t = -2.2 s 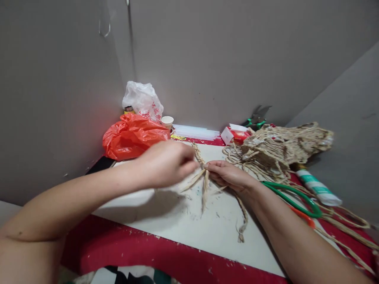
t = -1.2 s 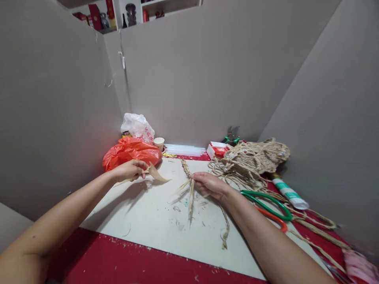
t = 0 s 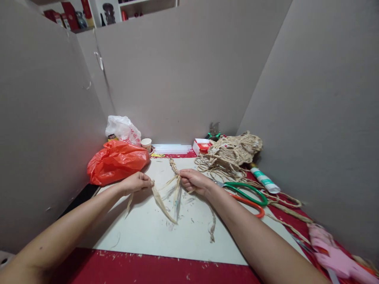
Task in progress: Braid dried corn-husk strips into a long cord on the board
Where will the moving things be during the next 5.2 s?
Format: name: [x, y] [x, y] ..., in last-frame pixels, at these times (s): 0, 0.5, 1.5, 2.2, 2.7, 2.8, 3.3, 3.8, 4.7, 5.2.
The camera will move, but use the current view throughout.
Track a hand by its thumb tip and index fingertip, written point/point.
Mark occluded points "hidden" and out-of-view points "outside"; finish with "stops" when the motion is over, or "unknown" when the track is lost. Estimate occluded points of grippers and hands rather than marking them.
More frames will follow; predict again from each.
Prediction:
forked corn-husk strip: [156, 194] [153, 195] [166, 188] [169, 189] [126, 159] [114, 155] [127, 184] stops
left hand: [158, 184]/[150, 190] [167, 185]/[163, 186] [175, 175]/[172, 172] [176, 177]/[170, 178] [141, 147]/[138, 146] [127, 144]/[126, 144] [166, 178]/[163, 177] [175, 179]/[174, 178] [177, 173]/[172, 174] [177, 174]/[171, 174]
right hand: [176, 174]/[185, 176] [180, 167]/[186, 172] [175, 172]/[180, 180] [174, 175]/[183, 182] [177, 180]/[183, 186] [176, 182]/[184, 187] [174, 177]/[181, 181] [175, 176]/[182, 182] [175, 174]/[178, 179] [175, 173]/[177, 180]

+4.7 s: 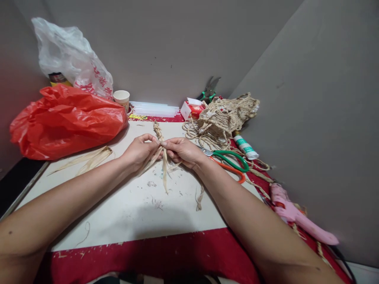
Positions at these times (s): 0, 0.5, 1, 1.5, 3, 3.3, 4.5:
left hand: [163, 142]/[157, 143] [164, 143]/[156, 143] [160, 151]/[155, 151] [157, 154]/[158, 153] [163, 149]/[164, 156] [163, 151]/[164, 155] [163, 151]/[155, 156]
right hand: [161, 144]/[164, 150] [162, 142]/[164, 151] [159, 149]/[160, 153] [158, 153]/[160, 155] [163, 150]/[163, 141] [164, 149]/[161, 139] [164, 152]/[160, 145]

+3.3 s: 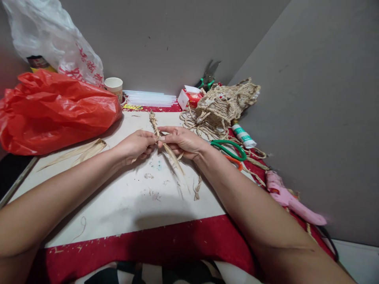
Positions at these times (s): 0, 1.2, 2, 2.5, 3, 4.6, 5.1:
left hand: [159, 142]/[160, 146] [159, 143]/[151, 148] [157, 145]/[150, 148] [161, 145]/[154, 150] [160, 140]/[159, 147] [171, 178]/[160, 182] [158, 143]/[156, 151]
right hand: [160, 141]/[156, 130] [160, 144]/[156, 136] [159, 146]/[160, 155] [157, 150]/[159, 153] [159, 129]/[162, 139] [156, 145]/[158, 149] [157, 144]/[160, 149]

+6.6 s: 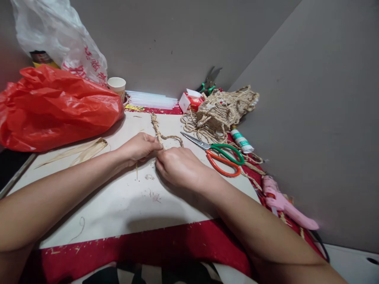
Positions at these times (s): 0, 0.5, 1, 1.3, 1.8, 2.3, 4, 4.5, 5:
wide corn-husk strip: hidden hidden hidden hidden hidden hidden [178, 168] [150, 171] [146, 176]
left hand: [164, 147]/[155, 151] [163, 144]/[155, 148] [163, 147]/[160, 153] [157, 149]/[153, 156] [163, 167]/[153, 173] [159, 144]/[158, 153] [165, 144]/[164, 150] [164, 150]/[166, 151] [167, 148]/[161, 148]
right hand: [159, 161]/[163, 168] [158, 136]/[165, 149] [157, 142]/[173, 149] [153, 141]/[163, 152] [157, 144]/[162, 149] [157, 148]/[160, 151] [193, 149]/[190, 146] [162, 150]/[161, 151] [231, 161]/[227, 156]

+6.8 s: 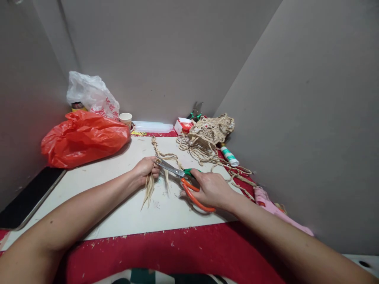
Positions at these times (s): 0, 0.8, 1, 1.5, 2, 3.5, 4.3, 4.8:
wide corn-husk strip: [149, 185] [150, 186] [149, 186] [150, 188] [150, 188] [151, 187] [155, 191] [151, 191]
green and orange scissors: [187, 180] [185, 177] [185, 177] [188, 178] [210, 168] [218, 176] stops
right hand: [182, 191]/[193, 182] [181, 186]/[191, 178] [181, 185]/[191, 179] [186, 183]/[193, 180] [207, 168]/[215, 169] [160, 163]/[165, 170] [107, 280]/[110, 280] outside

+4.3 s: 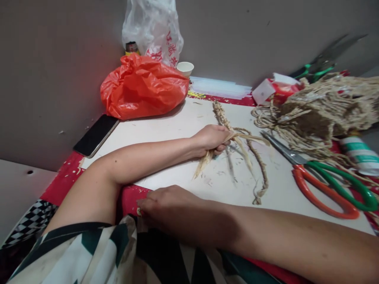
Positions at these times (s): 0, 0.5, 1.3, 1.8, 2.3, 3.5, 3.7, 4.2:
braided corn-husk cord: [224, 122] [230, 118] [227, 112] [227, 113] [225, 111] [227, 112] [227, 112] [223, 114]
wide corn-husk strip: [205, 162] [203, 160] [216, 146] [224, 156] [213, 159] [212, 158] [207, 161] [205, 158]
left hand: [234, 134]/[231, 136] [236, 131]/[231, 133] [235, 126]/[232, 133] [235, 129]/[233, 132] [232, 124]/[228, 131] [232, 122]/[228, 130] [229, 120]/[226, 128] [227, 121]/[225, 127]
right hand: [153, 219]/[155, 221] [114, 255]/[118, 253] [236, 121]/[240, 130] [227, 136]/[229, 133] [226, 144]/[231, 136] [232, 142]/[234, 145] [236, 145]/[241, 147] outside

